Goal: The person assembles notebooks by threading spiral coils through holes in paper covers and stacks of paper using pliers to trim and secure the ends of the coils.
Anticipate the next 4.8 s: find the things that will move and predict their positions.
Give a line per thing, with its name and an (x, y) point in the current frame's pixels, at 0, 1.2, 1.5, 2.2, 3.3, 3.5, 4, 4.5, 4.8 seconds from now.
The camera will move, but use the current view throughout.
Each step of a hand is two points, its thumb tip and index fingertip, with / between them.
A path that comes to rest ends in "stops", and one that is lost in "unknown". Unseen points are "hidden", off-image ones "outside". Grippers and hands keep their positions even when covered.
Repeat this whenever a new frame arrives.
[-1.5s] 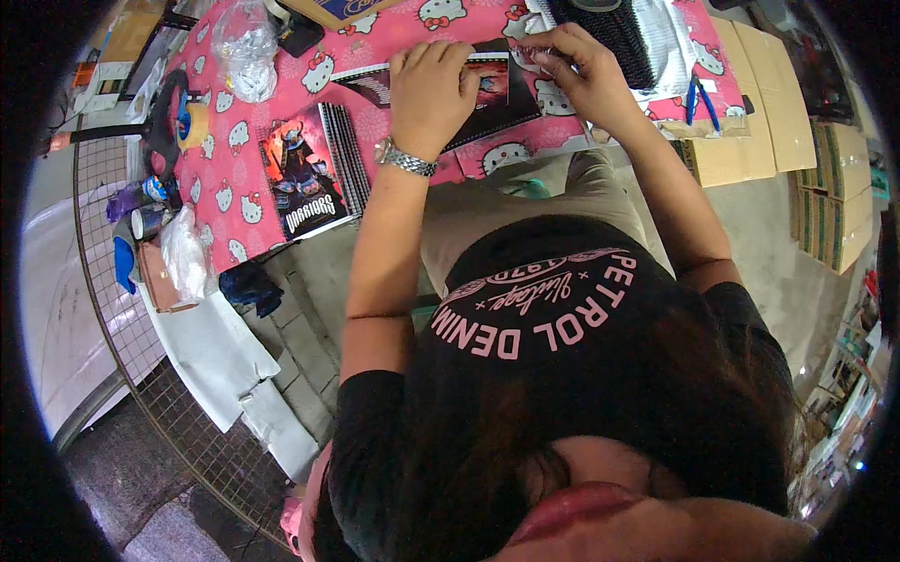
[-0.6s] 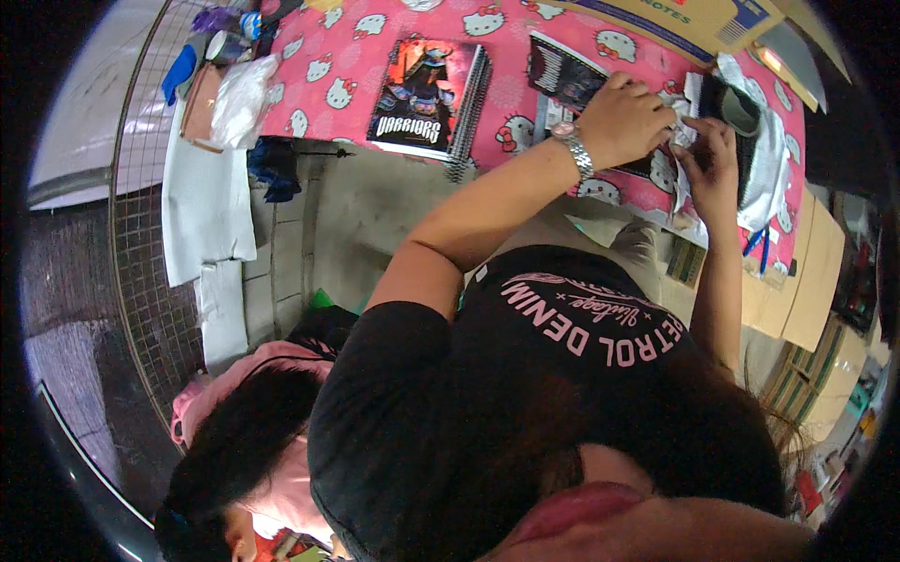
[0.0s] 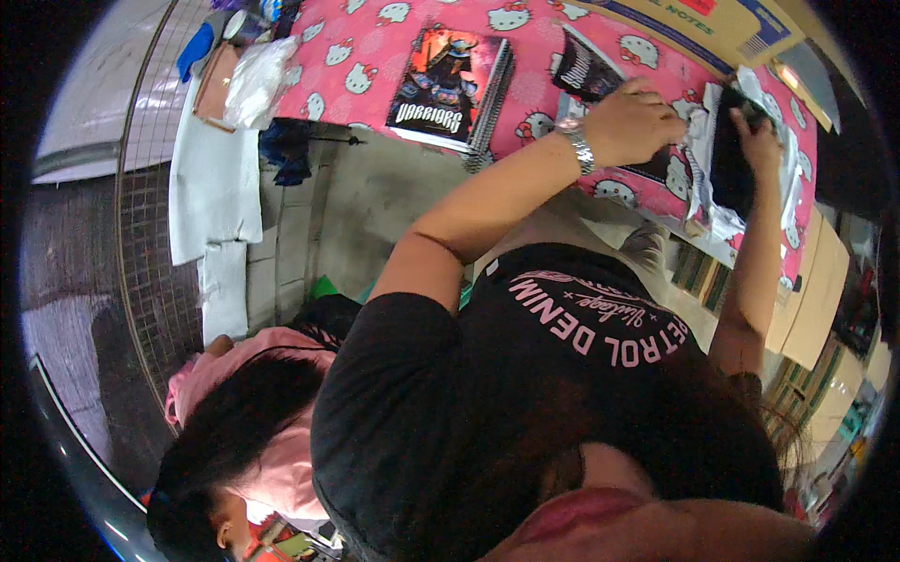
Warriors notebook: (616, 93) (632, 118) (626, 113) (634, 141) (635, 150) (635, 150) (641, 132) (653, 123) (660, 116)
dark green rubber pad: (752, 115) (717, 153) (678, 111) (692, 142) (654, 114) (632, 97) (744, 129) (727, 137) (727, 137)
blue-handled pliers: (768, 256) (768, 256) (768, 256) (768, 256) (768, 256) (768, 256) (768, 256) (777, 250) (618, 154)
black spiral coil: hidden (693, 178) (688, 167) (687, 211) (683, 186) (676, 181) (662, 115) (668, 104) (665, 100)
left hand: (662, 140)/(670, 138) (660, 164)/(656, 116) (624, 119)/(619, 80) (620, 147)/(628, 116) (597, 110)/(596, 80) (598, 109)/(595, 79) (568, 78)/(565, 65) (578, 102)/(575, 83) (579, 107)/(578, 80)
right hand: (736, 115)/(763, 122) (727, 185)/(698, 122) (684, 134)/(664, 101) (680, 160)/(656, 118) (654, 131)/(634, 102) (634, 114)/(615, 91) (731, 134)/(747, 112) (782, 242)/(788, 238) (624, 176)/(647, 130)

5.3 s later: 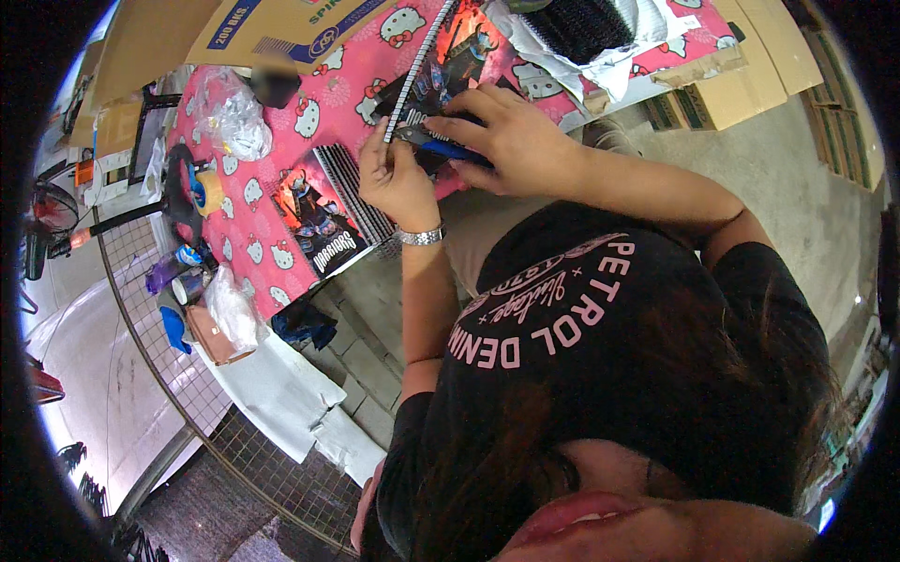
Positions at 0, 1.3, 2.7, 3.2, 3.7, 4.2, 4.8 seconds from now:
Warriors notebook: (447, 67) (321, 211) stops
Warriors notebook: (466, 114) (466, 114) (466, 114) (446, 89) (439, 117) (436, 118) (443, 116)
blue-handled pliers: (443, 145) (678, 61) stops
black spiral coil: (415, 67) (347, 200) stops
black spiral coil: hidden hidden hidden hidden (506, 60) (521, 83) (518, 73)
left hand: (398, 140)/(384, 119) (302, 201)/(284, 184) (455, 131)/(439, 113) (453, 130)/(455, 108) (441, 109)/(439, 88) (460, 105)/(443, 90) (464, 106)/(448, 94)
right hand: (462, 165)/(430, 123) outside outside outside (523, 76)/(511, 61) (529, 90)/(506, 81) (531, 85)/(504, 70)

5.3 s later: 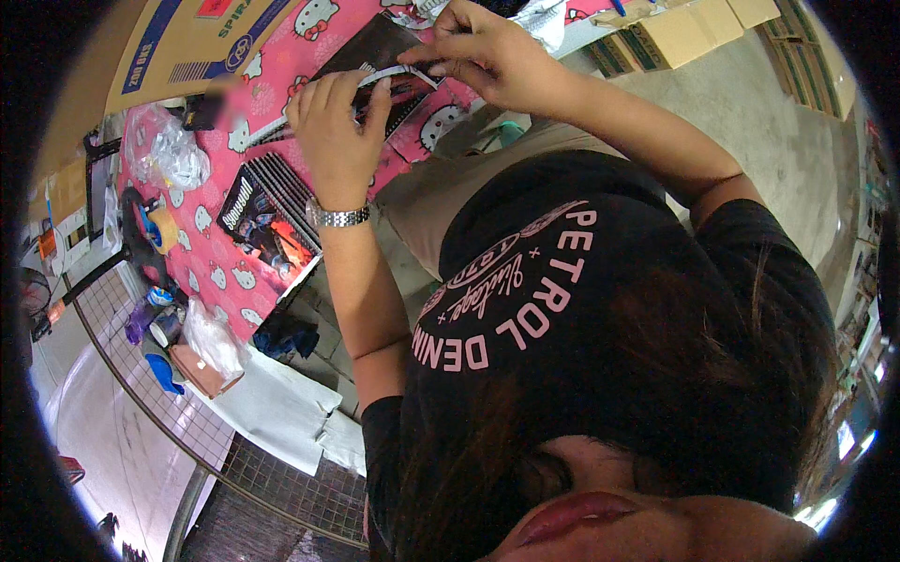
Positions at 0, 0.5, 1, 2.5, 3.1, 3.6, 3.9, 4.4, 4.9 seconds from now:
Warriors notebook: (352, 105) (359, 103) (357, 101) (350, 122) (384, 102) (375, 102) (365, 112) (360, 82) (337, 87)
dark green rubber pad: hidden hidden hidden (353, 82) (385, 47) (337, 76) (323, 85) (356, 36) outside
black spiral coil: (433, 66) (434, 69) (471, 66) (427, 104) (472, 93) (425, 94) (399, 101) (331, 64) (300, 69)
left hand: (385, 85)/(365, 73) (400, 85)/(393, 58) (378, 96)/(375, 79) (338, 132)/(309, 119) (377, 109)/(338, 90) (320, 121)/(297, 103) (312, 122)/(289, 106) (279, 143)/(271, 137) (280, 148)/(272, 141)
right hand: (445, 79)/(407, 64) (434, 78)/(407, 47) outside (335, 79)/(324, 91) (359, 32)/(357, 62) (324, 83)/(323, 90) (315, 89)/(319, 85) outside outside

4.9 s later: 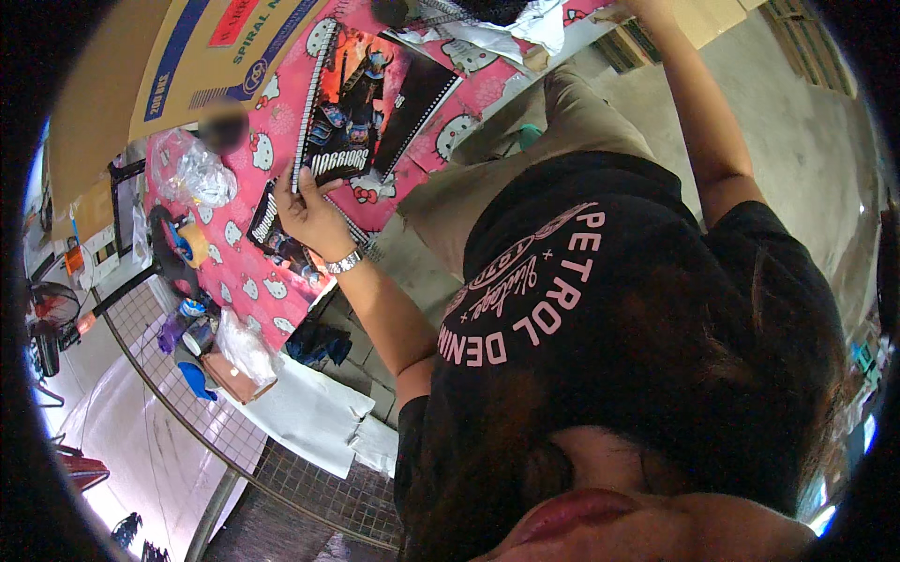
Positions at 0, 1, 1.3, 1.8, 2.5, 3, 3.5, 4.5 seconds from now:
Warriors notebook: (349, 110) (317, 132) (269, 259) (294, 252) stops
Warriors notebook: (412, 105) (412, 105) (412, 105) (412, 105) (379, 99) (346, 117) (338, 141) (319, 155)
blue-handled pliers: hidden (360, 143) outside outside outside hidden hidden hidden
black spiral coil: (311, 98) (280, 131) (283, 236) (313, 232) (303, 229) stops
left hand: (302, 169)/(294, 162) (296, 209)/(293, 202) (282, 311)/(279, 306) (299, 296)/(296, 297) (418, 139)/(412, 111) (365, 103)/(356, 89) (386, 130)/(373, 117) (383, 122)/(371, 112)
right hand: outside (397, 128)/(367, 101) outside (456, 34)/(449, 16) (449, 14)/(449, 8) (403, 87)/(385, 69) (421, 89)/(393, 87) (416, 84)/(389, 81)

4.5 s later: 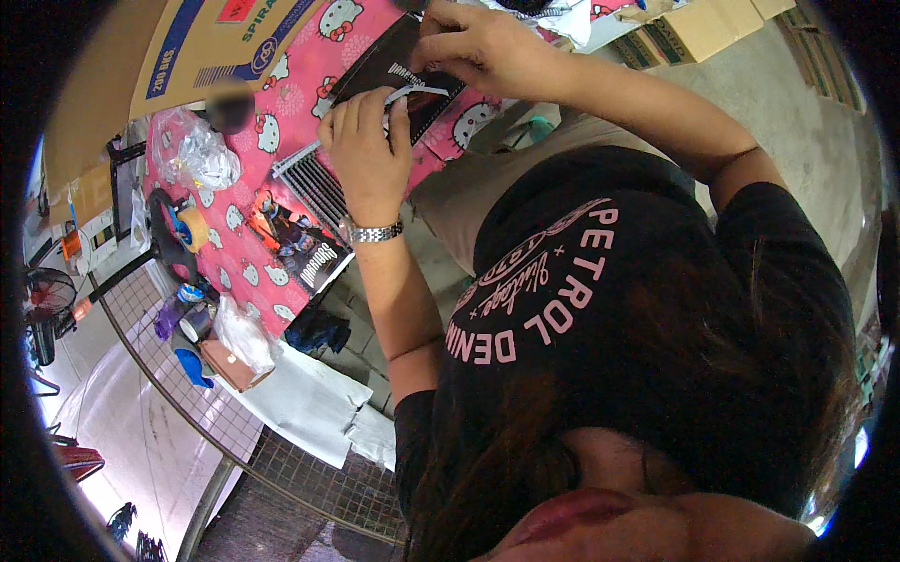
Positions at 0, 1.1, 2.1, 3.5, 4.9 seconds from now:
Warriors notebook: (366, 119) (371, 129) (372, 125) (380, 136) (405, 127)
dark green rubber pad: hidden hidden (431, 4) (419, 97) (388, 120)
black spiral coil: (439, 67) (496, 84) (499, 91) (480, 109) (484, 114)
left hand: (403, 103)/(390, 92) (414, 113)/(399, 101) (425, 120)/(387, 110) (433, 131)/(377, 113) (405, 133)/(358, 124)
right hand: (441, 65)/(414, 60) outside (464, 30)/(430, 19) (446, 107)/(409, 111) (407, 124)/(386, 126)

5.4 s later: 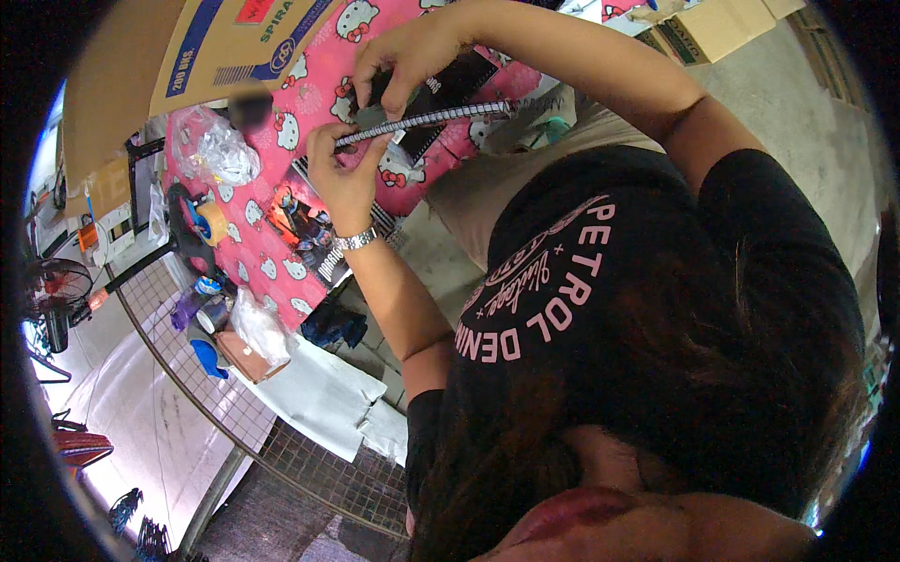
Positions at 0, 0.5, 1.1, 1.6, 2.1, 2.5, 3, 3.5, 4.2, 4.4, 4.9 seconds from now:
Warriors notebook: (422, 124) (419, 108) (383, 95) (388, 88) (384, 95) (304, 258) (314, 223) stops
Warriors notebook: (429, 91) (429, 91) (429, 91) (429, 91) (429, 91) (429, 91) (429, 91) (429, 91) (416, 77) (398, 99) (405, 90)
dark green rubber pad: (373, 115) (393, 14) hidden hidden hidden hidden hidden hidden hidden hidden hidden
blue-handled pliers: hidden hidden hidden (424, 167) (437, 145) outside outside outside hidden hidden hidden
black spiral coil: (450, 112) (414, 96) (345, 93) (361, 89) (364, 93) (317, 250) (334, 212) (334, 211) (332, 204) stops
left hand: (385, 137)/(350, 134) (356, 143)/(340, 139) (344, 163)/(332, 159) (365, 161)/(358, 156) (345, 177)/(333, 169) (254, 214)/(244, 203) (304, 223)/(280, 219) (295, 209)/(271, 210) (406, 134)/(402, 108) (383, 109)/(373, 87) (411, 97)/(391, 89)
right hand: (382, 125)/(363, 126) (407, 33)/(399, 6) outside (455, 176)/(394, 146) (440, 143)/(401, 124) outside (455, 11)/(445, 4) (440, 9)/outside (427, 6)/(433, 7) outside/(427, 1) (457, 101)/(434, 46)

